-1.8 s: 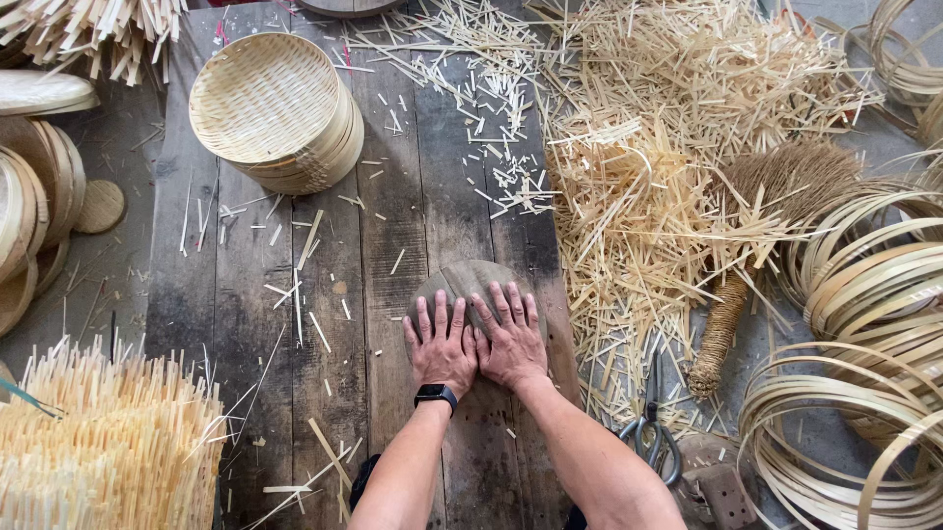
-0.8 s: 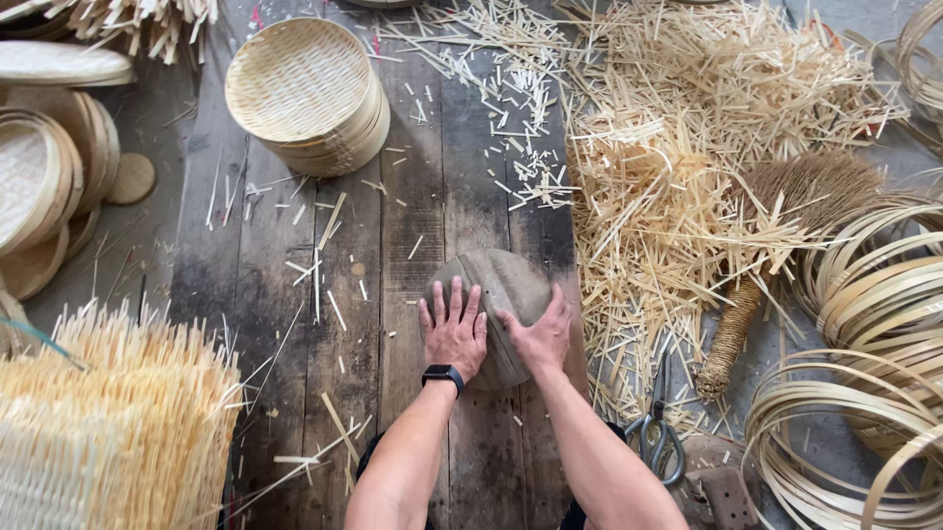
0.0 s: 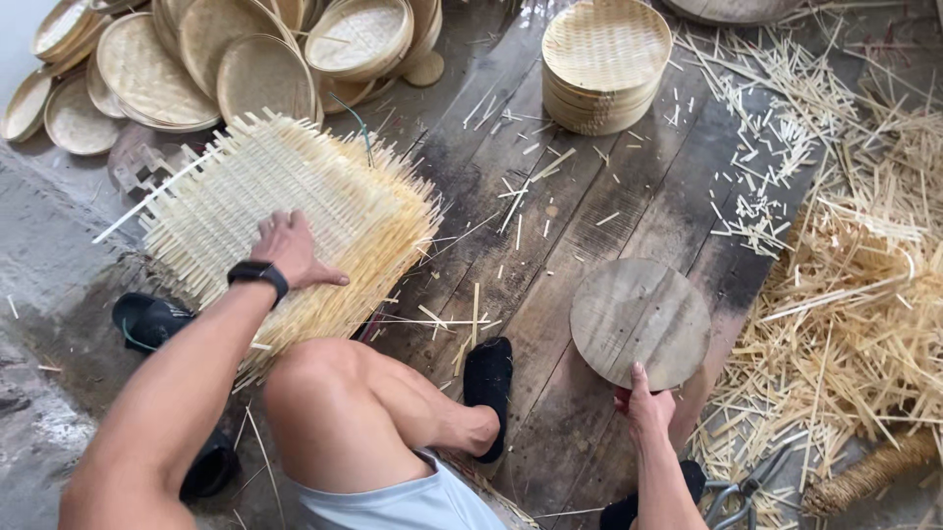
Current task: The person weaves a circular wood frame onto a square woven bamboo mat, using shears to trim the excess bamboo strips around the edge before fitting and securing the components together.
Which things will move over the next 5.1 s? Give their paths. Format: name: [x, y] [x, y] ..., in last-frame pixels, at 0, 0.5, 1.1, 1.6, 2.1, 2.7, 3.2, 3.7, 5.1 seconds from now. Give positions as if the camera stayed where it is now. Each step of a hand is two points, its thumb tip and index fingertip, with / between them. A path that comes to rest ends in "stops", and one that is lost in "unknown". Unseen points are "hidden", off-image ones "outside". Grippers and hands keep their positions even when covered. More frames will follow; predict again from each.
woven bamboo mat: [258, 213] [261, 213] [621, 307] [604, 342] [600, 343] [608, 336] [617, 326] [626, 339] [626, 339]
bamboo hoop frame: hidden hidden hidden hidden outside outside outside [908, 396] [746, 358]
left hand: [346, 283]/[297, 216] [300, 264]/[304, 250] [612, 376]/[626, 367] [561, 309]/[548, 296] [558, 308]/[541, 289] [588, 395]/[626, 361] [591, 395]/[631, 356] [778, 384]/[817, 349] [640, 263]/[647, 280]
right hand: [637, 364]/[640, 371] [651, 377]/[644, 392] [747, 384]/[701, 372] [682, 369]/[689, 368] [679, 369]/[689, 372] [743, 386]/[761, 394] outside [903, 445]/[906, 423] [888, 405]/[840, 396]

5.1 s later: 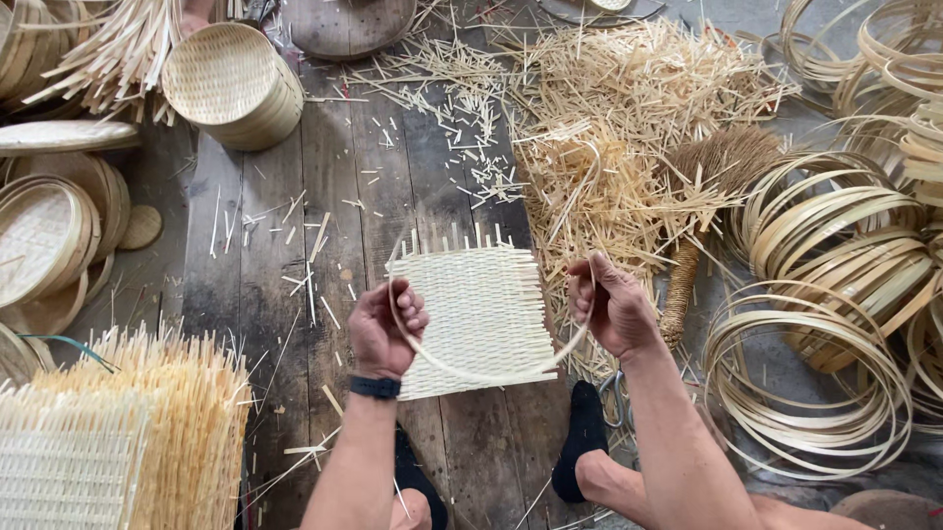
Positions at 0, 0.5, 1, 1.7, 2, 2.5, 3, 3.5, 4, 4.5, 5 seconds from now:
woven bamboo mat: [471, 318] [471, 318] [471, 318] [471, 318] [471, 318] [471, 318] [457, 314] [457, 300] [457, 300] [457, 306] [458, 320]
bamboo hoop frame: [494, 302] [484, 290] [461, 293] [457, 313] [456, 316] [461, 317] [457, 318] [459, 304] [455, 297] [456, 303] [458, 317]
left hand: [386, 281]/[402, 289] [384, 275]/[394, 300] [371, 292]/[385, 299] [396, 325]/[386, 318] [396, 327]/[388, 323] [401, 325]/[394, 322] [399, 327]/[392, 324] [449, 262]/[445, 245] [448, 250]/[444, 250] [445, 249]/[442, 256] [447, 257]/[439, 268]
right hand: [598, 257]/[573, 272] [580, 254]/[565, 282] [540, 275]/[539, 274] [517, 301]/[522, 295] [515, 305]/[521, 299] [519, 307]/[528, 301] [518, 310]/[527, 305] [431, 380]/[426, 327] [455, 271]/[453, 253] [465, 242]/[471, 236] [488, 255]/[495, 284]

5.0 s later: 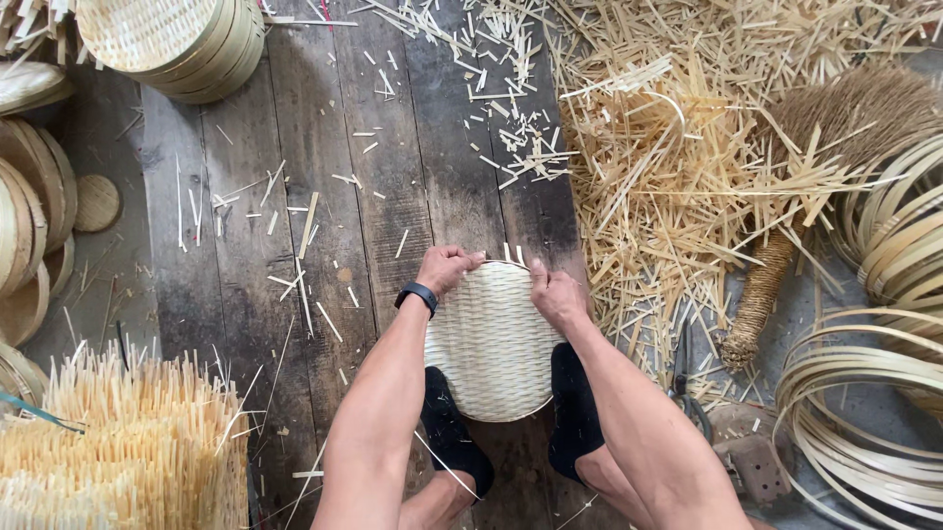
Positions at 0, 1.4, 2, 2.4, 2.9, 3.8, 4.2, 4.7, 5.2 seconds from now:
round wooden mold with block handle: hidden [500, 342] [511, 330] [509, 337] [512, 331] [530, 339] [532, 341] [528, 351] [523, 350]
woven bamboo mat: [494, 339] [504, 353] [513, 337] [511, 343] [516, 336] [537, 347] [539, 349] [534, 356] [529, 356]
bamboo hoop frame: [494, 340] [500, 346] [512, 333] [508, 340] [512, 334] [529, 344] [531, 345] [527, 352] [523, 353]
metal shears: [682, 386] [670, 395] [685, 410] [663, 402] [603, 337] [611, 316] [612, 324] [604, 321] [598, 312]
left hand: [481, 256]/[471, 269] [512, 431]/[500, 401] [546, 375]/[517, 298] [524, 383]/[529, 303] [565, 352]/[503, 298] [558, 386]/[539, 300] [556, 387]/[540, 300] [534, 403]/[543, 319] [543, 404]/[519, 301]
right hand: [535, 260]/[540, 290] [658, 433]/[699, 414] [673, 428]/[687, 424] [646, 417]/[671, 426] [624, 364]/[638, 354] [634, 333]/[644, 325] [620, 349]/[651, 329] [633, 338]/[642, 331] [620, 324]/[635, 318]

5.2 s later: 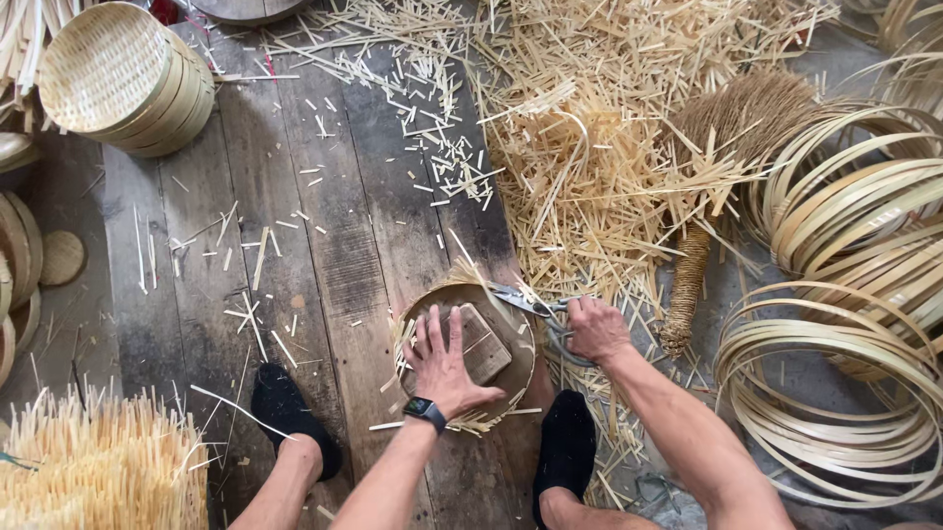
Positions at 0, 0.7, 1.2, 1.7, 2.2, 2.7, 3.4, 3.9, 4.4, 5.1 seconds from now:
round wooden mold with block handle: [467, 350] [469, 356] [467, 352] [471, 355] [473, 352] [472, 356] [462, 364] [460, 372] stops
woven bamboo mat: [467, 353] [468, 359] [467, 355] [471, 355] [473, 353] [472, 357] [462, 365] [460, 372] [458, 376] hidden
bamboo hoop frame: [467, 353] [469, 359] [468, 355] [471, 355] [473, 353] [472, 358] [462, 365] [460, 372] stops
metal shears: [547, 312] [540, 310] [549, 311] [542, 313] [537, 310] [537, 313] [539, 317] [544, 325] [545, 328] [525, 328]
left hand: [491, 399]/[458, 305] [478, 397]/[473, 312] [505, 374]/[431, 318] [490, 397]/[454, 308] [513, 347]/[439, 317] [512, 380]/[460, 313] [501, 382]/[434, 317] [487, 404]/[454, 321] [503, 388]/[438, 327] [496, 407]/[471, 336]
right hand: [566, 320]/[579, 313] [558, 323]/[574, 306] [551, 330]/[572, 299] [551, 326]/[572, 306] [550, 328]/[567, 300] [554, 323]/[566, 304] [564, 328]/[571, 312] [564, 343]/[575, 322] [569, 336]/[569, 319] [555, 328]/[561, 314]

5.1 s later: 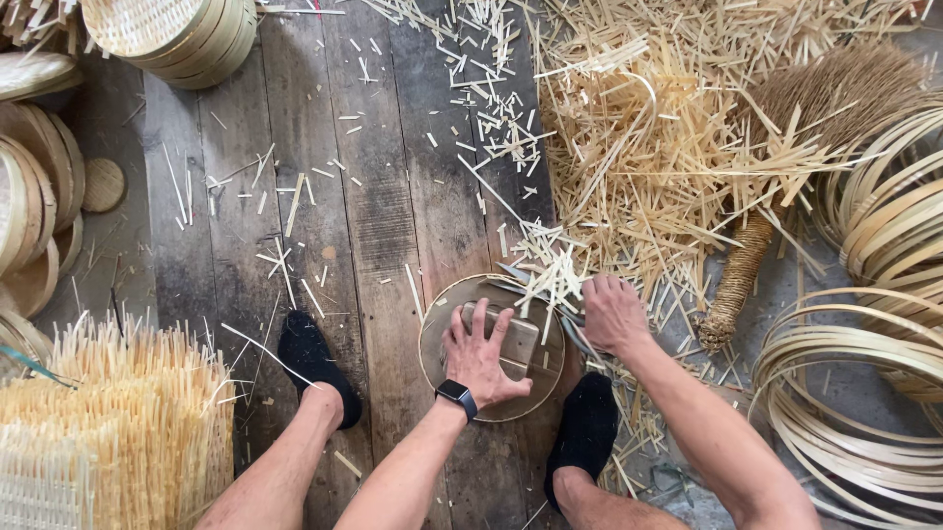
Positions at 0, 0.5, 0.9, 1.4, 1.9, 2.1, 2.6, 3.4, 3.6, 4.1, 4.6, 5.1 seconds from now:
metal shears: [560, 306] [557, 307] [564, 308] [563, 308] [557, 301] [611, 273] [633, 346] [652, 265] [635, 269] [628, 290] stops
left hand: [523, 383]/[505, 308] [508, 398]/[519, 328] [497, 405]/[518, 336] [495, 404]/[516, 337] [495, 406]/[514, 336] [495, 406]/[516, 335] [506, 401]/[517, 332] [495, 311]/[475, 275] [490, 294]/[478, 275] [510, 289]/[501, 284] [424, 329]/[419, 321] [411, 350]/[402, 354]
right hand: [593, 310]/[600, 295] [569, 319]/[592, 289] [583, 326]/[599, 304] [588, 318]/[599, 313] [583, 308]/[593, 305] [609, 283]/[619, 293] [627, 369]/[641, 375] [650, 278]/[667, 279] [621, 303]/[652, 281] [550, 342]/[559, 346] [542, 359]/[559, 363] [541, 360]/[560, 371]

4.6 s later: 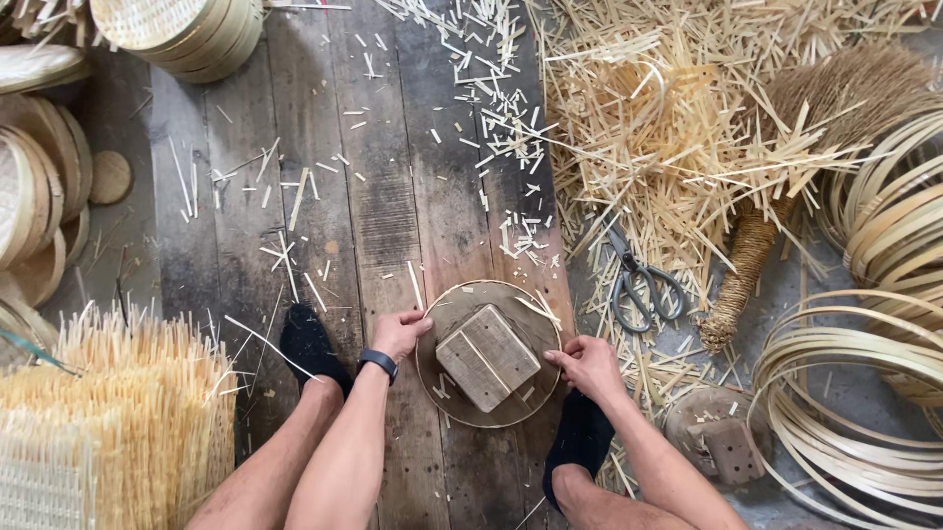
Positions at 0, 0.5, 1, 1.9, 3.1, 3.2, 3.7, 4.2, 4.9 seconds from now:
round wooden mold with block handle: [489, 355] [489, 352] [484, 337] [494, 281] [542, 293] [565, 292] [599, 311] [604, 327] [485, 308]
woven bamboo mat: hidden hidden hidden [465, 294] [440, 278] [419, 286] [414, 307] [341, 40] [341, 40]
bamboo hoop frame: [489, 355] [488, 354] [480, 341] [477, 284] [442, 276] [421, 285] [417, 307] [341, 40] [341, 40]
left hand: [431, 321]/[427, 313] [418, 341]/[409, 345] [435, 371]/[436, 369] [459, 339]/[455, 309] [385, 284]/[402, 280] [352, 301]/[374, 294] [413, 360]/[417, 361] [451, 231]/[454, 223] [349, 338]/[332, 304]
right hand: [547, 355]/[565, 359] [546, 355]/[566, 367] [543, 357]/[543, 363] [483, 330]/[544, 272] [579, 319]/[543, 299] [597, 324]/[567, 310] [633, 342]/[611, 327] [643, 357]/[617, 344] [547, 340]/[541, 345]

